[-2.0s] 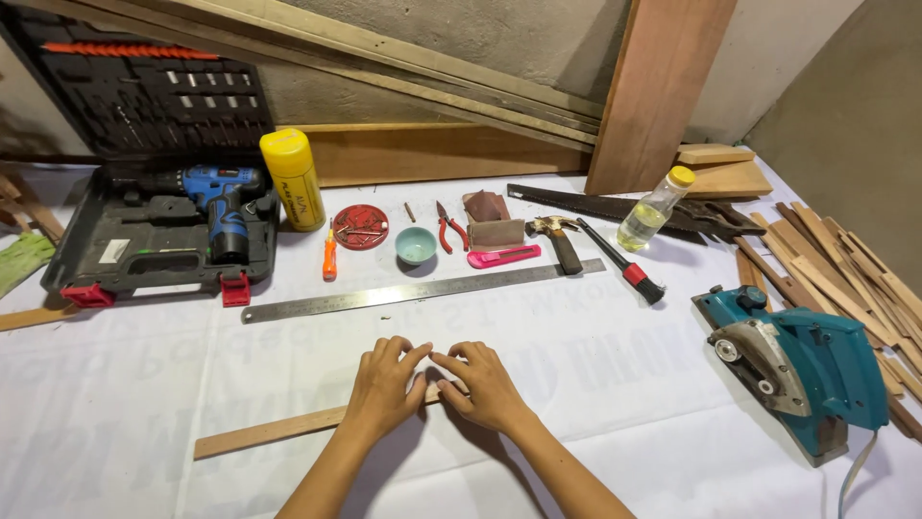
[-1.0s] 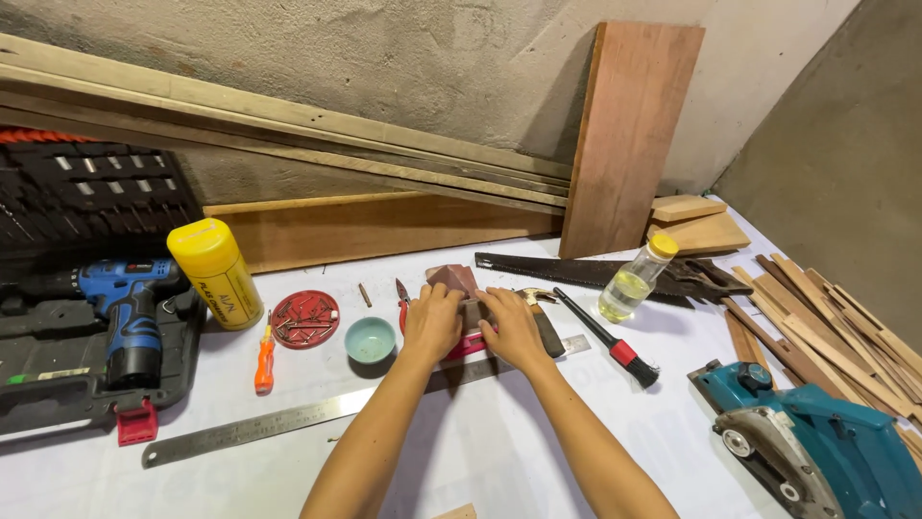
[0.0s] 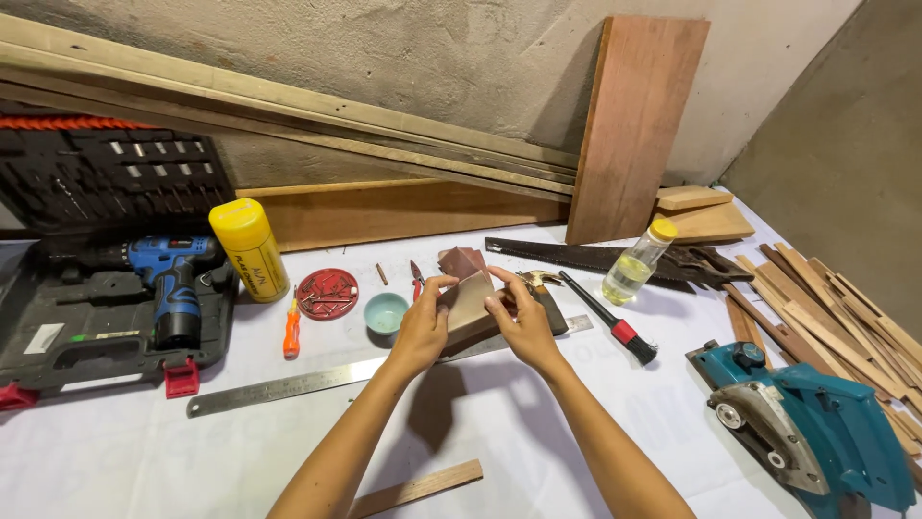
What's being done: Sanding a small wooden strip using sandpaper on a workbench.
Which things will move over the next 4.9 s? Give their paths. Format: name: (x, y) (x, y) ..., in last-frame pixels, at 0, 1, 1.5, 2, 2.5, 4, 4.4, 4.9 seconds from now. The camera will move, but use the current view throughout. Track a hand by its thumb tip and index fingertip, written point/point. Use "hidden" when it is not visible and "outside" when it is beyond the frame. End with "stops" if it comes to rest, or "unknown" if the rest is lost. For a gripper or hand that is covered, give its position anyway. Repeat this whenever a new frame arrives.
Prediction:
small wooden strip: (392, 496) outside outside outside outside outside outside outside
folded gray-brown sandpaper: (468, 304) (310, 500) outside outside outside outside outside outside
left hand: (444, 306)/(450, 281) outside/(304, 476) outside outside outside outside outside outside
right hand: (488, 299)/(490, 271) outside outside outside outside outside outside outside

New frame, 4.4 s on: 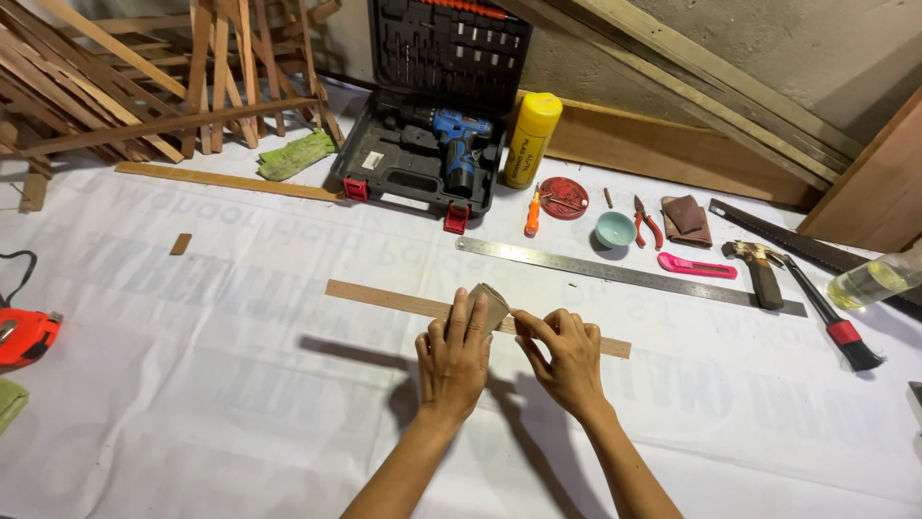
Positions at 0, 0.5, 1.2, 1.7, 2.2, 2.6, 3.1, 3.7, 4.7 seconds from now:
small wooden strip: (478, 319) (454, 306) (443, 291) (446, 295) (461, 295) (474, 294) (487, 303) (504, 309) (583, 331)
folded gray-brown sandpaper: (483, 308) (449, 296) (380, 264) (373, 267) (401, 269) (428, 274) (456, 286) (532, 307) (609, 319)
left hand: (489, 339)/(481, 298) (451, 326)/(445, 283) (389, 291)/(378, 251) (388, 290)/(369, 252) (414, 292)/(398, 255) (438, 299)/(425, 261) (465, 312)/(454, 273) (544, 331)/(529, 292) (602, 336)/(608, 309)
right hand: (519, 339)/(515, 312) (493, 328)/(491, 304) (484, 314)/(482, 292) (489, 317)/(486, 295) (506, 317)/(504, 297) (519, 319)/(517, 297) (532, 326)/(531, 304) (550, 330)/(553, 315) (604, 364)/(633, 299)

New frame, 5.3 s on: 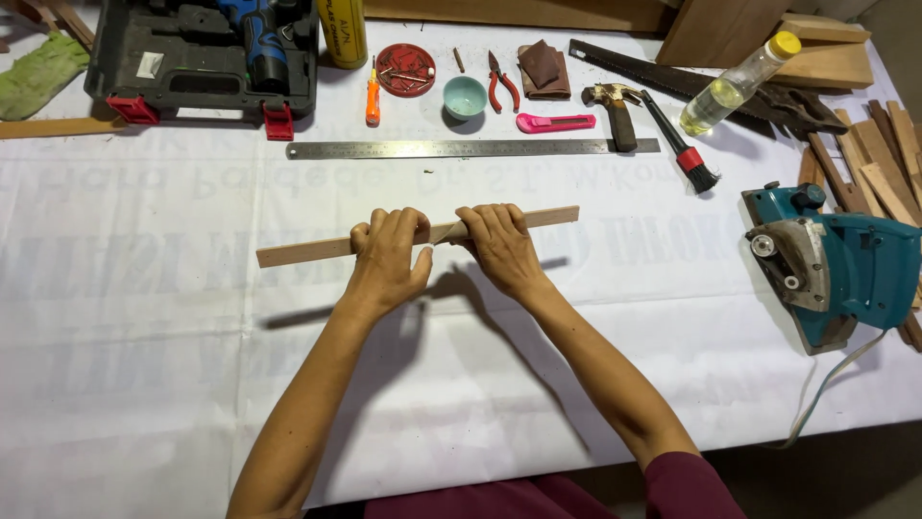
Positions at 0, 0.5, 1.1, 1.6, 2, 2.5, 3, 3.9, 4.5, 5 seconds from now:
small wooden strip: (419, 236) (427, 234) (437, 225) (513, 227) (531, 225) (562, 221) (574, 224) (531, 242) (489, 250) (489, 247)
folded gray-brown sandpaper: (454, 231) (458, 233) (501, 227) (550, 230) (601, 218) (614, 215) (642, 219) (578, 231) (531, 245) (500, 236)
left hand: (426, 253)/(425, 234) (428, 243)/(427, 231) (446, 235)/(453, 220) (522, 234)/(529, 219) (539, 235)/(548, 217) (573, 229)/(579, 212) (583, 234)/(593, 216) (537, 244)/(545, 232) (489, 261)/(497, 240) (510, 260)/(502, 238)
right hand: (456, 239)/(460, 210) (464, 241)/(459, 211) (494, 236)/(494, 201) (526, 257)/(545, 199) (574, 241)/(587, 193) (584, 244)/(599, 193) (615, 246)/(626, 198) (555, 261)/(560, 213) (550, 263)/(543, 238) (547, 252)/(546, 238)

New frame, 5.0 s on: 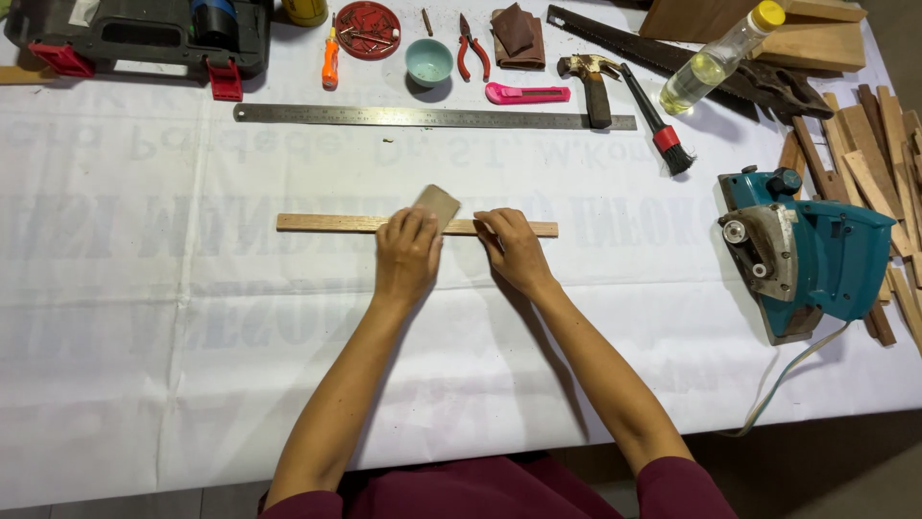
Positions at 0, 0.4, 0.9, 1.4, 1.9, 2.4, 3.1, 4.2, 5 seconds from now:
small wooden strip: (416, 225) (410, 225) (408, 225) (408, 224) (401, 227) (387, 226) stops
folded gray-brown sandpaper: (431, 213) (424, 216) (368, 214) (353, 214) (369, 219) (320, 222) (340, 221) (311, 218) (330, 221)
left hand: (441, 240)/(433, 216) (437, 238)/(428, 218) (383, 231)/(373, 218) (368, 233)/(357, 223) (383, 239)/(372, 221) (339, 238)/(324, 218) (359, 237)/(343, 215) (333, 235)/(320, 214) (348, 238)/(335, 217)
right hand: (479, 232)/(477, 218) (473, 239)/(458, 225) (467, 238)/(449, 224) (458, 237)/(447, 223) (446, 235)/(429, 214) (431, 237)/(415, 220) (399, 235)/(388, 216) (360, 237)/(348, 216) (373, 232)/(358, 212)

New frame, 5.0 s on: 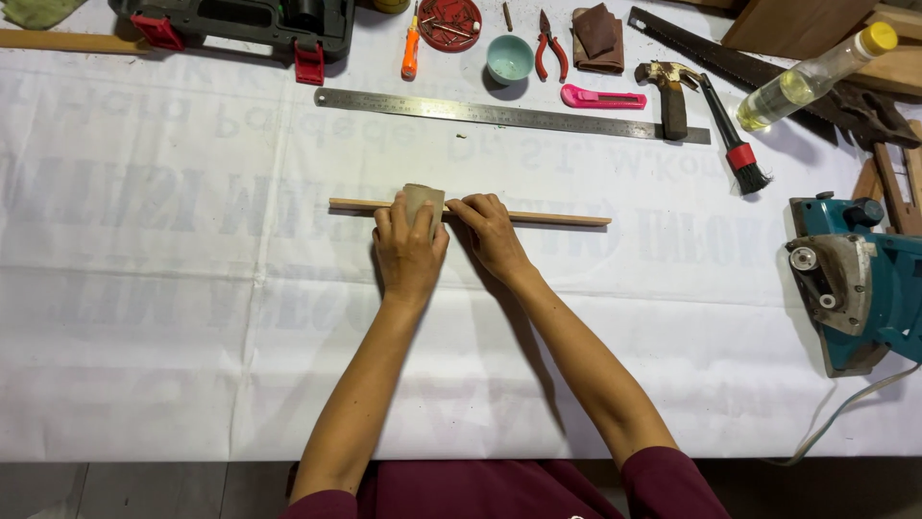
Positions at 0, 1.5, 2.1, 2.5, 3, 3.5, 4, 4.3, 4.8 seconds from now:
small wooden strip: (470, 213) (486, 210) (491, 208) (492, 209) (488, 212) stops
folded gray-brown sandpaper: (422, 209) (501, 209) (503, 206) (521, 210) (515, 217) (563, 218) (573, 224) (540, 222) (566, 227)
left hand: (437, 227)/(427, 206) (514, 226)/(506, 205) (516, 222)/(507, 202) (523, 225)/(525, 203) (487, 214)/(495, 206) (483, 210)/(487, 207) stops
right hand: (459, 223)/(448, 202) (534, 225)/(525, 205) (546, 219)/(541, 194) (532, 241)/(531, 194) (491, 246)/(502, 195) (536, 236)/(558, 193) (549, 236)/(566, 199) (515, 238)/(531, 197) (543, 238)/(558, 203)

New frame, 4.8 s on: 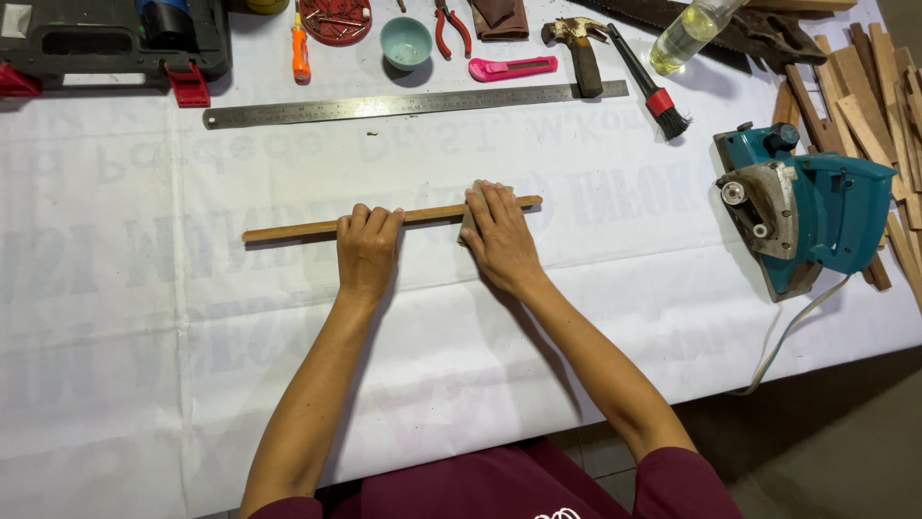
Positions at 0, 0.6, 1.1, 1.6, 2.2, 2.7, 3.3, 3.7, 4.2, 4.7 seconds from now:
folded gray-brown sandpaper: (483, 215) (494, 210) (497, 207) (452, 211) (436, 218) (413, 221) (368, 226) (373, 223) (371, 223) (355, 226)
left hand: (395, 217)/(398, 214) (400, 222)/(403, 215) (508, 230)/(502, 199) (470, 229)/(454, 207) (454, 235)/(436, 215) (431, 235)/(415, 219) (390, 237)/(375, 222) (392, 241)/(375, 225) (391, 235)/(376, 221) (376, 241)/(362, 226)
right hand: (462, 230)/(471, 191) (472, 229)/(486, 186) (523, 225)/(517, 181) (512, 223)/(498, 198) (466, 232)/(456, 213) (449, 237)/(436, 216) (434, 232)/(418, 217) (414, 232)/(400, 215) (411, 233)/(400, 213) (401, 232)/(394, 216)

